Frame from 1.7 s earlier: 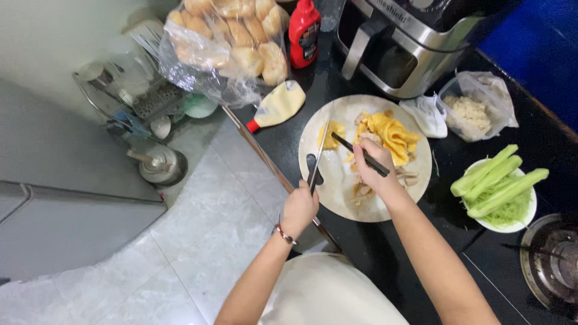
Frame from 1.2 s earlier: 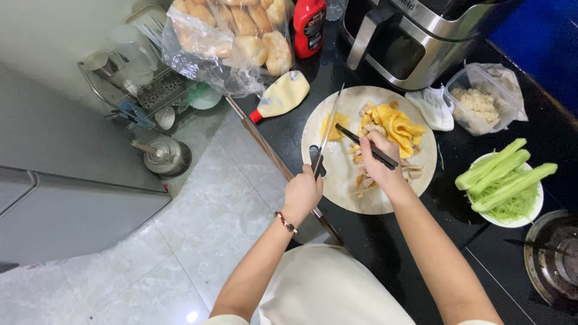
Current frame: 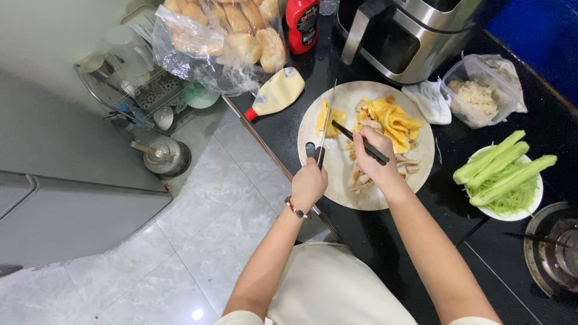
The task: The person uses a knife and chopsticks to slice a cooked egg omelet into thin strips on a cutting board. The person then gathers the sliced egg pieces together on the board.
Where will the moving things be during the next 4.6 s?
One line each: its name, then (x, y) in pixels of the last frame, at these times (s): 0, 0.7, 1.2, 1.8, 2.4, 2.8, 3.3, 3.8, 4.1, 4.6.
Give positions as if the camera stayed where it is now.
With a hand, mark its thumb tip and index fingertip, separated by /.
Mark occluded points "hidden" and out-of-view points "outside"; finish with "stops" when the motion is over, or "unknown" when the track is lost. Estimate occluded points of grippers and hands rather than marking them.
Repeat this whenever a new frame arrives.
kitchen knife with black handle: (326, 128) (331, 138) (330, 139) (329, 137) (330, 135) (329, 137) (334, 138) (337, 135) (337, 133) (341, 139)
pair of black chopsticks: (359, 142) (369, 146) (393, 141) (391, 138) (381, 139) (381, 141) (393, 144) (386, 143) (386, 145) (404, 150)
left hand: (321, 169)/(311, 169) (327, 180)/(315, 180) (325, 180)/(314, 180) (325, 178)/(314, 177) (324, 177)/(314, 175) (324, 175)/(315, 175) (330, 179)/(319, 179) (332, 181)/(321, 179) (334, 176)/(322, 174) (338, 180)/(326, 181)
right hand: (355, 135)/(360, 141) (365, 137)/(366, 143) (391, 130)/(387, 137) (394, 128)/(388, 135) (380, 128)/(376, 136) (380, 130)/(375, 137) (395, 132)/(388, 139) (386, 134)/(382, 141) (384, 135)/(381, 142) (407, 139)/(399, 146)

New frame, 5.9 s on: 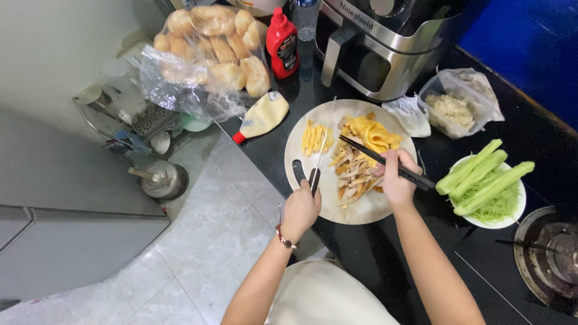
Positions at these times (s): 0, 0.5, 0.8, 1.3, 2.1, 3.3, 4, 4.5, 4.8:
kitchen knife with black handle: (321, 152) (322, 156) (320, 165) (293, 156) (324, 170) (325, 174) (293, 171) (276, 168) (260, 169)
pair of black chopsticks: (387, 162) (395, 161) (395, 161) (390, 161) (425, 173) (460, 143) (417, 144) (423, 149) (392, 144)
small piece of yellow omelet: (317, 138) (317, 138) (317, 138) (317, 138) (341, 141) (319, 149) stops
large folded yellow omelet: (375, 135) (375, 135) (375, 135) (375, 135) (375, 135) (397, 108) (355, 114) (364, 114) (333, 119)
left hand: (319, 189)/(307, 188) (319, 195)/(308, 194) (315, 207)/(304, 207) (291, 194)/(280, 194) (317, 211)/(306, 207) (315, 216)/(305, 213) (286, 210)/(279, 211) (264, 205)/(261, 206) (255, 204)/(253, 207)
right hand: (390, 151)/(383, 157) (401, 151)/(392, 156) (400, 152)/(390, 156) (394, 150)/(386, 155) (431, 166)/(422, 164) (489, 145)/(472, 147) (440, 145)/(426, 148) (448, 150)/(432, 151) (414, 142)/(403, 147)

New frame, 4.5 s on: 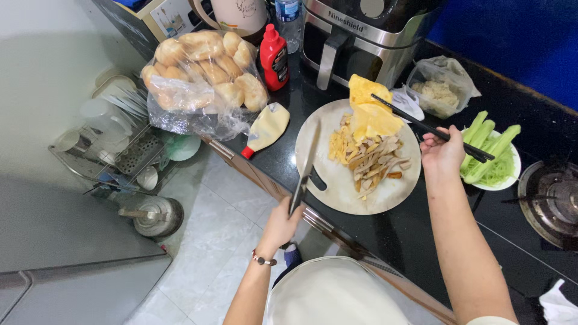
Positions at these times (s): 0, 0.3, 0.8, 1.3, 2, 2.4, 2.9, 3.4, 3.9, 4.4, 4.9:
kitchen knife with black handle: (306, 169) (289, 172) (338, 175) (334, 186) (283, 182) (281, 177) (308, 159) (313, 160) (314, 149) (311, 146) (312, 150)
pair of black chopsticks: (431, 129) (401, 130) (441, 135) (388, 132) (382, 130) (340, 177) (342, 183) (352, 164) (346, 163) stops
small piece of yellow omelet: (341, 144) (341, 144) (350, 134) (351, 127) stops
large folded yellow omelet: (372, 107) (343, 117) (382, 109) (337, 135) (341, 122) (331, 142) (329, 145) (328, 144) stops
left hand: (303, 206)/(297, 208) (291, 207)/(288, 210) (333, 219)/(323, 215) (328, 225)/(319, 222) (277, 223)/(276, 227) (283, 214)/(282, 215) (311, 193)/(303, 197) (317, 193)/(308, 196) (324, 188)/(312, 189) (316, 183)/(306, 185) (317, 187)/(309, 191)
right hand: (453, 126)/(440, 130) (421, 125)/(412, 131) (462, 133)/(451, 137) (402, 124)/(394, 129) (390, 120)/(383, 130) (333, 180)/(343, 183) (335, 184)/(340, 182) (349, 158)/(353, 164) (341, 158)/(350, 164) stops

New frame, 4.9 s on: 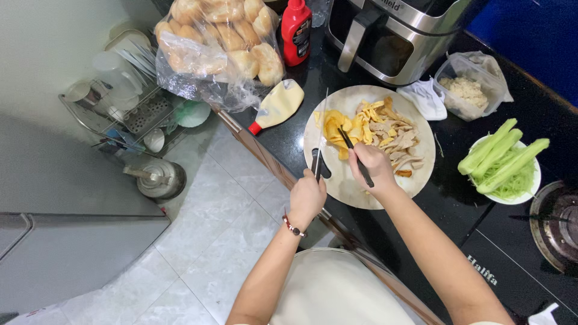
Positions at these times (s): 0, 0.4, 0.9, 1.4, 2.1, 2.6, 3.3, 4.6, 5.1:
kitchen knife with black handle: (322, 138) (323, 138) (323, 137) (321, 138) (323, 143) (322, 142) (325, 132) (332, 138) (319, 156)
pair of black chopsticks: (356, 156) (355, 157) (353, 159) (353, 158) (355, 157) (355, 157) (354, 160) (356, 160) (369, 156)
left hand: (321, 177)/(312, 180) (323, 177)/(312, 177) (321, 175)/(311, 175) (318, 176)/(308, 175) (321, 182)/(311, 182) (317, 183)/(307, 183) (318, 171)/(309, 171) (327, 183)/(316, 183) (312, 198)/(305, 198)
right hand: (350, 150)/(358, 158) (350, 150)/(358, 159) (349, 152)/(356, 161) (347, 152)/(356, 160) (348, 151)/(356, 159) (349, 152)/(357, 159) (348, 156)/(355, 163) (350, 154)/(358, 161) (367, 153)/(368, 155)

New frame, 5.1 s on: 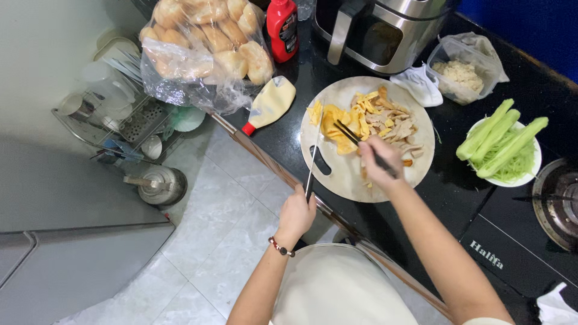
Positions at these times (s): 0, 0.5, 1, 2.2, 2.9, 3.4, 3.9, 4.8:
kitchen knife with black handle: (315, 152) (316, 152) (328, 149) (316, 151) (308, 153) (319, 147) (325, 144) (328, 145)
pair of black chopsticks: (366, 148) (364, 149) (399, 159) (398, 153) (385, 149) (352, 166) (354, 162) (357, 162)
large folded yellow omelet: (340, 127) (344, 123) (375, 118) (376, 116) (372, 109) (350, 131) (354, 127) (357, 127)
left hand: (312, 195)/(304, 196) (312, 196)/(303, 196) (322, 191)/(313, 192) (313, 188)/(303, 186) (305, 194)/(301, 190) (317, 187)/(310, 188) (323, 183)/(313, 184) (323, 187)/(313, 188)
right hand: (363, 146)/(364, 148) (356, 146)/(363, 148) (398, 150)/(400, 158) (398, 147)/(399, 154) (378, 150)/(382, 154) (346, 170)/(354, 173) (345, 166)/(354, 168) (349, 164)/(360, 168)

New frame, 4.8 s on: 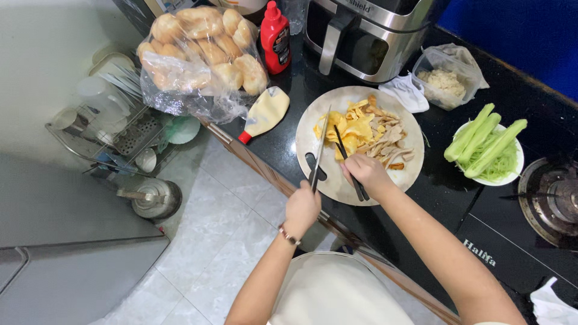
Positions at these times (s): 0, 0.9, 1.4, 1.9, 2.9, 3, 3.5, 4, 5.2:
kitchen knife with black handle: (321, 149) (316, 153) (323, 143) (324, 145) (323, 141) (319, 147) (309, 146) (312, 142) (329, 164)
pair of black chopsticks: (350, 163) (351, 164) (345, 165) (341, 168) (340, 166) (341, 165) (341, 166) (339, 164) (399, 149)
large folded yellow omelet: (349, 130) (349, 131) (350, 128) (349, 130) (347, 129) (347, 128) (345, 129) (345, 128) (370, 114)
left hand: (317, 190)/(307, 191) (311, 191)/(303, 193) (320, 182)/(311, 185) (325, 184)/(315, 186) (323, 181)/(312, 181) (318, 189)/(308, 190) (306, 185)/(296, 186) (311, 182)/(300, 183) (330, 199)/(325, 204)
right hand: (342, 165)/(352, 169) (344, 164)/(354, 169) (338, 172)/(346, 174) (337, 180)/(342, 178) (337, 179)/(341, 178) (337, 178)/(341, 177) (337, 177)/(341, 178) (334, 176)/(339, 176) (409, 144)/(403, 148)

